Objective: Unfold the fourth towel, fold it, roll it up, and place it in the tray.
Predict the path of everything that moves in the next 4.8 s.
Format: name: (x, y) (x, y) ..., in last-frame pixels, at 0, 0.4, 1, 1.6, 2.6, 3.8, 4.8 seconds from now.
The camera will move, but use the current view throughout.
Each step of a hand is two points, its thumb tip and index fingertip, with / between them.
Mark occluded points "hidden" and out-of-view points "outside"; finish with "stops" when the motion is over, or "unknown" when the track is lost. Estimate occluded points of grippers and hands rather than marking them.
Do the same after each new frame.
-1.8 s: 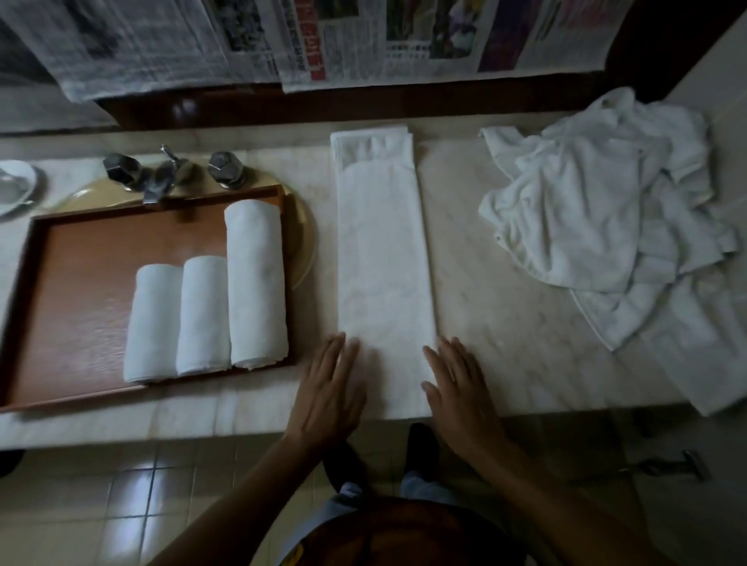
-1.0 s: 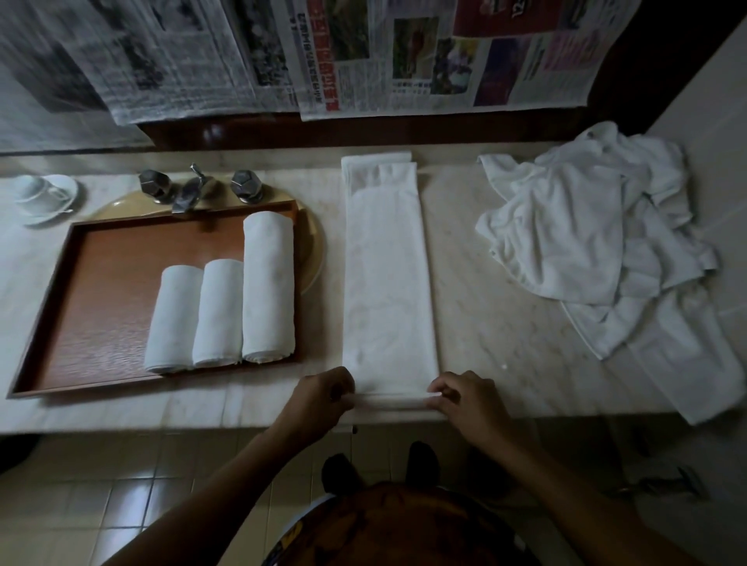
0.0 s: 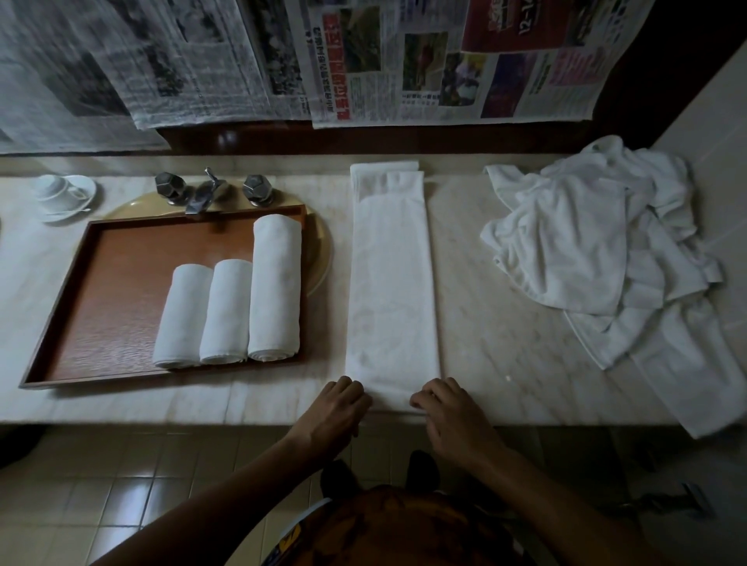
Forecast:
left hand: (348, 435)/(363, 414) (351, 408)/(362, 402) (354, 383)/(351, 382) (344, 400)/(359, 388) (365, 388)/(361, 363) (363, 369)/(358, 364) (355, 397)/(361, 367)
right hand: (430, 417)/(412, 404) (435, 405)/(415, 399) (431, 388)/(425, 377) (426, 398)/(413, 382) (427, 410)/(405, 376) (412, 411)/(403, 370) (429, 415)/(406, 377)

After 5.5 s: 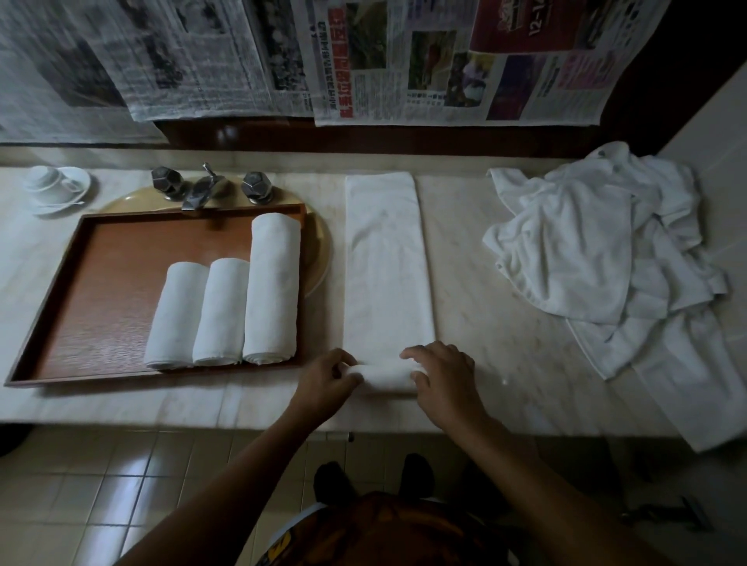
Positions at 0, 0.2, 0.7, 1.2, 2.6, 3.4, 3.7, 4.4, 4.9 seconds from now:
white hand towel: (388, 287) (388, 287) (388, 280) (388, 304) (386, 283) (385, 309) (385, 307) (384, 297) (391, 328)
left hand: (360, 375)/(356, 367) (361, 371)/(353, 362) (377, 379)/(375, 342) (367, 408)/(365, 376) (369, 369)/(377, 325) (373, 380)/(366, 362) (375, 365)/(367, 356) (372, 364)/(372, 322) (381, 389)/(369, 368)
right hand: (416, 377)/(403, 357) (408, 418)/(398, 380) (420, 388)/(398, 341) (423, 412)/(403, 378) (415, 375)/(400, 331) (403, 374)/(401, 360) (404, 401)/(394, 364) (400, 369)/(392, 329) (402, 394)/(405, 367)

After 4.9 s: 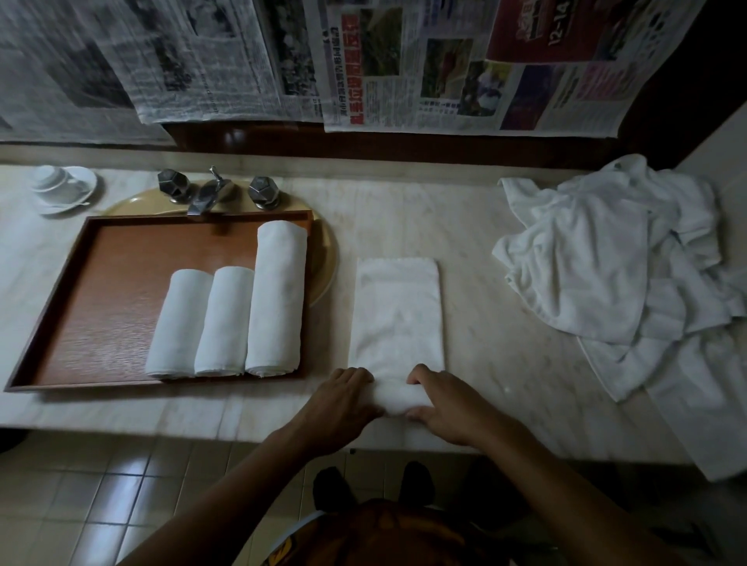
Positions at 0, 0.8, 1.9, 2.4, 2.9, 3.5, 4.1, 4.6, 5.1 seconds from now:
white hand towel: (397, 343) (399, 333) (396, 351) (397, 347) (394, 336) (388, 354) (388, 332) (380, 315) (305, 314)
left hand: (386, 407)/(373, 383) (380, 403)/(381, 354) (379, 392)/(374, 359) (380, 375)/(372, 352) (370, 369)/(380, 315) (368, 382)/(367, 343) (371, 321)/(352, 324) (360, 303)/(356, 319) (271, 299)/(278, 290)
right hand: (407, 412)/(410, 384) (411, 403)/(399, 359) (405, 382)/(406, 358) (408, 405)/(399, 362) (414, 371)/(397, 317) (396, 370)/(395, 344) (406, 375)/(385, 317) (396, 338)/(384, 297) (318, 299)/(349, 270)

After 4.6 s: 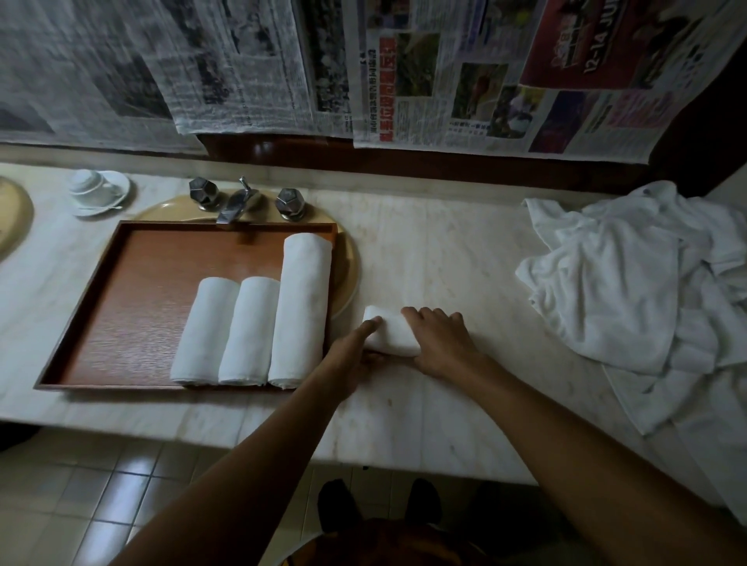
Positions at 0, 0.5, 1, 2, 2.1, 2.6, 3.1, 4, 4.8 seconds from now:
white hand towel: (403, 333) (336, 329) (236, 318) (92, 274) (69, 272) (50, 281) (108, 299) (162, 330) (167, 323)
left hand: (385, 320)/(378, 334) (303, 314)/(307, 304) (192, 311)/(203, 297) (59, 267)/(43, 261) (34, 263)/(18, 255) outside/(3, 280) (87, 301)/(96, 298) (151, 357)/(153, 299) (162, 304)/(168, 281)
right hand: (418, 356)/(407, 314) (349, 317)/(378, 288) (265, 277)/(276, 278) (144, 240)/(147, 247) (120, 243)/(121, 251) (58, 242)/(99, 243) (108, 241)/(160, 243) (178, 342)/(204, 298) (223, 324)/(237, 305)

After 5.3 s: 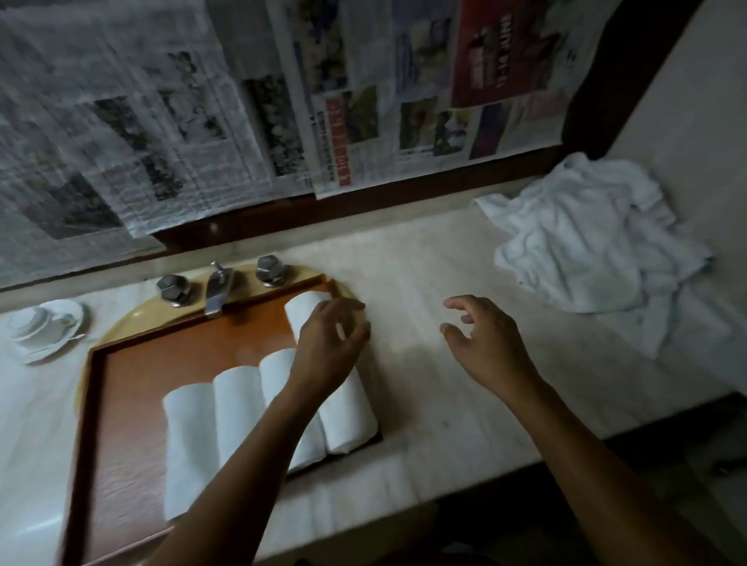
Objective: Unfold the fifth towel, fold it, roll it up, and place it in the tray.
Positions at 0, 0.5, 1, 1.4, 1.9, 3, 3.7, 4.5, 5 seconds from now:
white hand towel: (568, 253) (568, 253) (570, 234) (582, 264) (506, 393) (516, 310) (455, 337) (475, 311) (484, 304)
left hand: (365, 324)/(364, 310) (496, 282)/(497, 271) (511, 273)/(517, 266) (586, 242)/(579, 202) (538, 316)/(514, 310) (449, 339)/(438, 331) (404, 277)/(385, 262) (462, 237)/(460, 239) (488, 200)/(485, 210)
right hand: (445, 327)/(444, 305) (597, 277)/(631, 260) (615, 213)/(615, 204) (623, 197)/(613, 215) (596, 265)/(582, 292) (597, 221)/(589, 210) (564, 348)/(565, 329) (582, 245)/(605, 235) (548, 210)/(554, 199)

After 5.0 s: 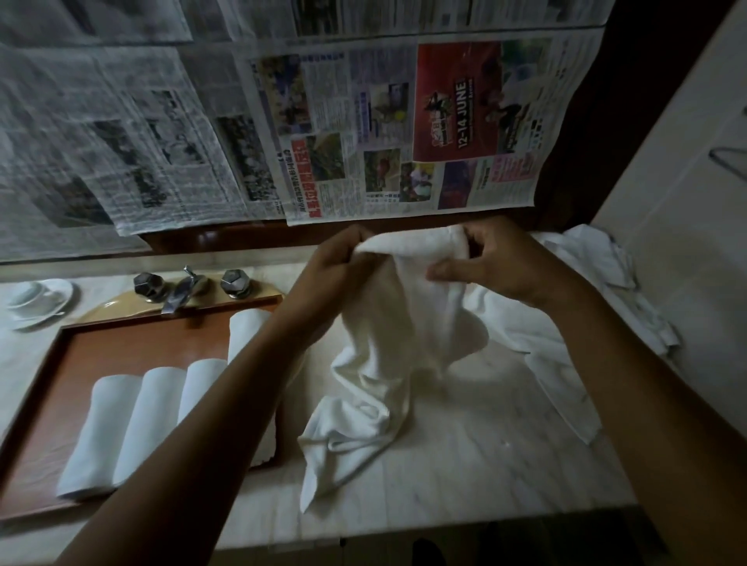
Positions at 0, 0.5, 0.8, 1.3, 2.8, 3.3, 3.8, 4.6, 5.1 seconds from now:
white hand towel: (383, 350) (383, 375) (346, 379) (316, 444) (385, 481) (404, 461) (409, 453) (387, 384) (385, 367)
left hand: (376, 252)/(375, 261) (431, 325)/(395, 288) (305, 299)/(316, 299) (262, 368)/(282, 361) (317, 402)/(319, 413) (316, 393)/(318, 390) (320, 361)/(317, 365) (309, 259)/(310, 259) (316, 264)/(316, 258)
right hand: (426, 271)/(439, 261) (413, 238)/(414, 225) (396, 293)/(394, 285) (348, 482)/(348, 450) (475, 417)/(466, 407) (485, 376)/(496, 379) (477, 364)/(480, 363) (442, 252)/(446, 247) (432, 258)/(437, 258)

